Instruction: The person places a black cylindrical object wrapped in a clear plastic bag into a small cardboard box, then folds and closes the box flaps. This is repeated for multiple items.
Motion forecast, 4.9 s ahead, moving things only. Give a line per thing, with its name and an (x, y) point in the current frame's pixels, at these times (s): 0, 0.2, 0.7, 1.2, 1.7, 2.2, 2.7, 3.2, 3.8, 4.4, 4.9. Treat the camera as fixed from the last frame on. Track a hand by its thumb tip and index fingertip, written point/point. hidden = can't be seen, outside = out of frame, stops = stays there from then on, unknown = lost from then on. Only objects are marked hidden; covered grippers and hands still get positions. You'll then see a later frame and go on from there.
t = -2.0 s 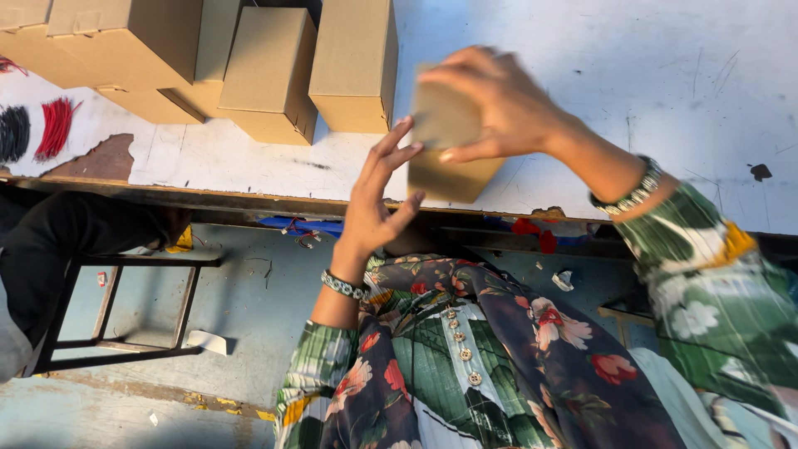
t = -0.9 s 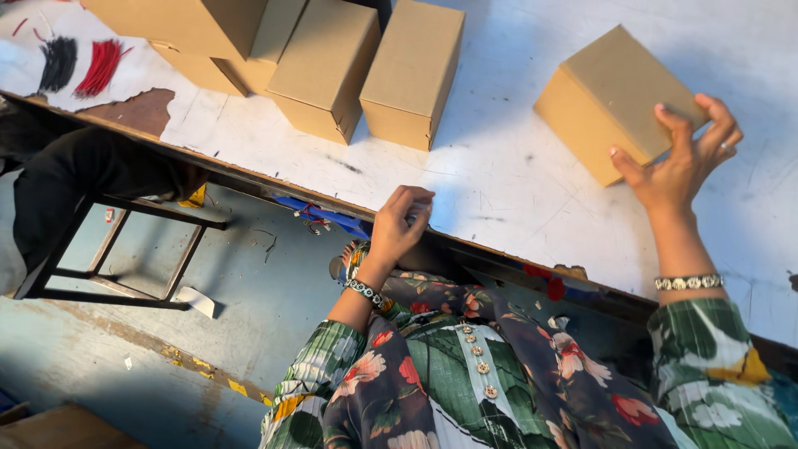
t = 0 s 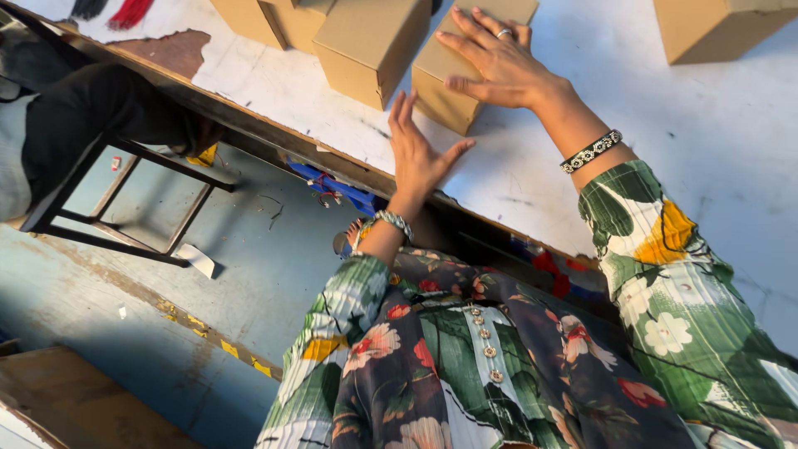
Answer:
small cardboard box: (468, 69) (480, 70) (489, 106) (494, 101) (479, 104) (487, 123) (489, 118) (515, 105) (505, 101) (495, 102) (480, 69)
clear plastic bag: hidden hidden hidden hidden hidden hidden hidden (514, 102) (514, 102) (504, 74) (500, 61)
left hand: (470, 144)/(414, 95) (470, 135)/(420, 68) (509, 135)/(496, 55) (505, 140)/(495, 50) outside/(452, 13) (438, 115)/(449, 95) (497, 169)/(518, 107) (467, 156)/(482, 138) (481, 86)/(481, 72) (488, 27)/(481, 31) outside/(448, 6)
right hand: (445, 90)/(442, 34) (455, 121)/(456, 61) (494, 143)/(515, 100) (488, 155)/(513, 141) (494, 152)/(515, 141) (541, 154)/(557, 130) (536, 134)/(543, 83) (592, 65)/(595, 35) (575, 61)/(570, 48) (559, 66)/(563, 49) (558, 30)/(559, 16)

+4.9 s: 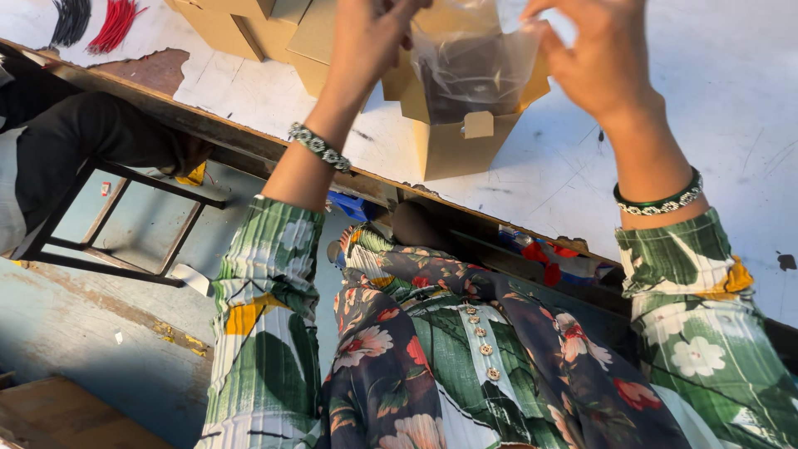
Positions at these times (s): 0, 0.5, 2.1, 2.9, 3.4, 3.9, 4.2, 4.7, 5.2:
clear plastic bag: (474, 65) (467, 21) hidden hidden hidden (467, 29) (463, 14) (465, 22) (458, 23)
black cylindrical lamp with wires: hidden hidden outside outside outside (468, 2) (460, 16) (466, 20) (466, 20)
left hand: outside/(417, 8) outside (591, 6)/outside unknown
right hand: (531, 31)/(531, 17) (526, 116)/(530, 107) (704, 159)/outside (725, 50)/outside (524, 0)/outside unknown

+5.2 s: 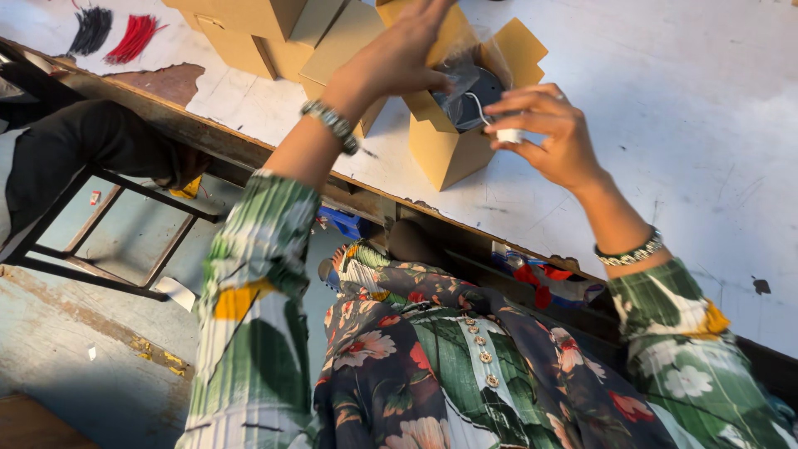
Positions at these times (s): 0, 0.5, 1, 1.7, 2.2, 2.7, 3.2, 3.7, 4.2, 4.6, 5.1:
small cardboard box: (464, 125) (464, 125) (464, 125) (460, 108) (463, 108) (447, 117) (458, 118) (471, 99) (529, 120) (570, 164) (702, 24)
left hand: (445, 86)/outside (460, 105)/(470, 97) (462, 110)/(470, 101) (415, 81)/(405, 63) (463, 117)/(461, 95) (462, 136)/(472, 120) (461, 139)/(470, 127) (450, 163)/(470, 132) (454, 189)/(470, 157) (404, 179)/(413, 157) (377, 111)/(317, 52)
right hand: (494, 145)/(494, 125) (499, 30)/(496, 27) (493, 56)/(493, 54) (498, 44)/(485, 45) (488, 61)/(482, 58) (523, 96)/(522, 84) (481, 165)/(484, 165) (466, 164)/(478, 153) (466, 176)/(468, 121) (498, 220)/(496, 145) (629, 113)/(667, 72)

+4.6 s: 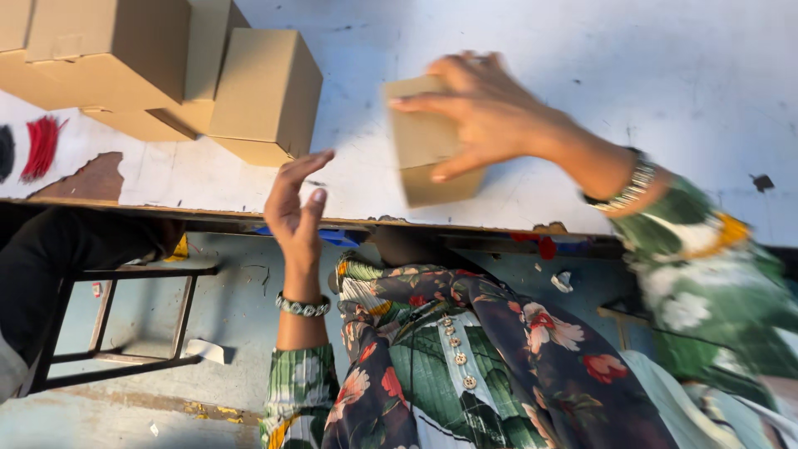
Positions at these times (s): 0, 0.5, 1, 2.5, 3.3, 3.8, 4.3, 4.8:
small cardboard box: (434, 140) outside stops
small cardboard box: (267, 97) (267, 97) (341, 139) (355, 138) (329, 154) (347, 139) (323, 162) (323, 162)
clear plastic bag: hidden hidden hidden hidden hidden (363, 130) (365, 104) (337, 85)
left hand: (325, 190)/(325, 163) (283, 121)/(189, 94) (375, 103)/(328, 35) (293, 107)/(307, 85) (361, 178)/(364, 126) (343, 144)/(333, 121) (342, 73)/(339, 73) (279, 39)/(282, 41)
right hand: (446, 179)/(408, 106) outside (365, 168)/(363, 86) (408, 148)/(417, 155) (394, 129)/(387, 77) (431, 53)/(414, 54) (382, 109)/(383, 69) (380, 110)/(371, 78)

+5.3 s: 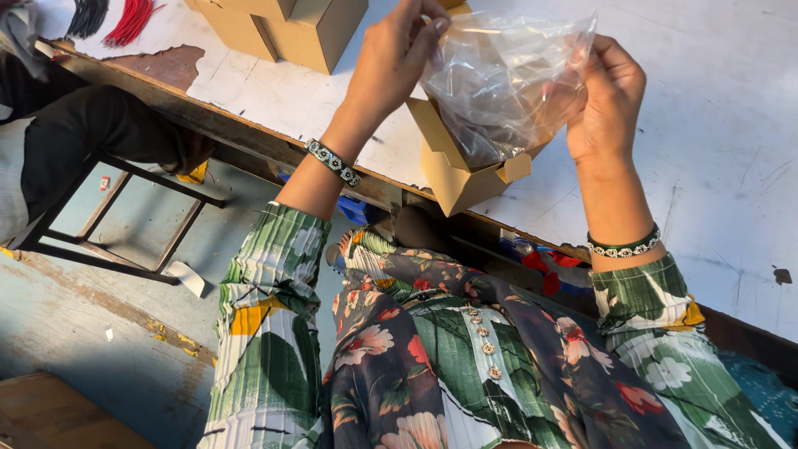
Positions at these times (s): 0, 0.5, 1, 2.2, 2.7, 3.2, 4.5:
clear plastic bag: (505, 85) (494, 77) (532, 60) (485, 82) (505, 120) (514, 109) (432, 114)
black cylindrical lamp with wires: hidden hidden hidden hidden outside outside (594, 80)
left hand: (442, 21)/(438, 18) (491, 29)/(493, 7) (486, 33)/outside (473, 73)/(475, 39) (508, 116)/(508, 77) (503, 112)/(510, 61) (460, 30)/(446, 23)
right hand: (585, 45)/(576, 43) (540, 110)/(547, 75) (543, 75)/(581, 73) (505, 113)/(508, 99) outside outside (569, 165)/(669, 53)

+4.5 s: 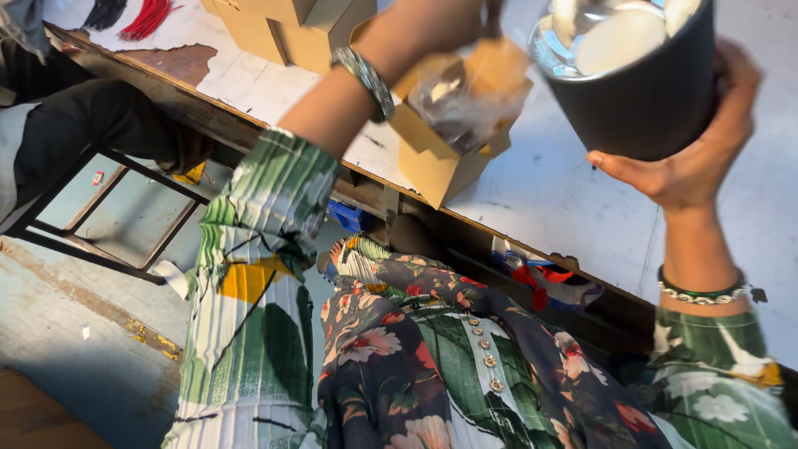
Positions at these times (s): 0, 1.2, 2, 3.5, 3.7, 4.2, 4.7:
clear plastic bag: (459, 110) (446, 77) (448, 66) (450, 25) (451, 33) (467, 52) (457, 60)
black cylindrical lamp with wires: (630, 75) (501, 45) (479, 42) (447, 25) (446, 39) (480, 52) (480, 52)
left hand: (494, 31)/(481, 24) outside outside outside outside (475, 103)/(445, 63) (463, 97)/(456, 79)
right hand: (599, 156)/(701, 53) (549, 67)/outside (511, 88)/(458, 8) (517, 25)/(509, 54) (510, 27)/(502, 54) (536, 10)/(520, 13) (459, 19)/(456, 8)

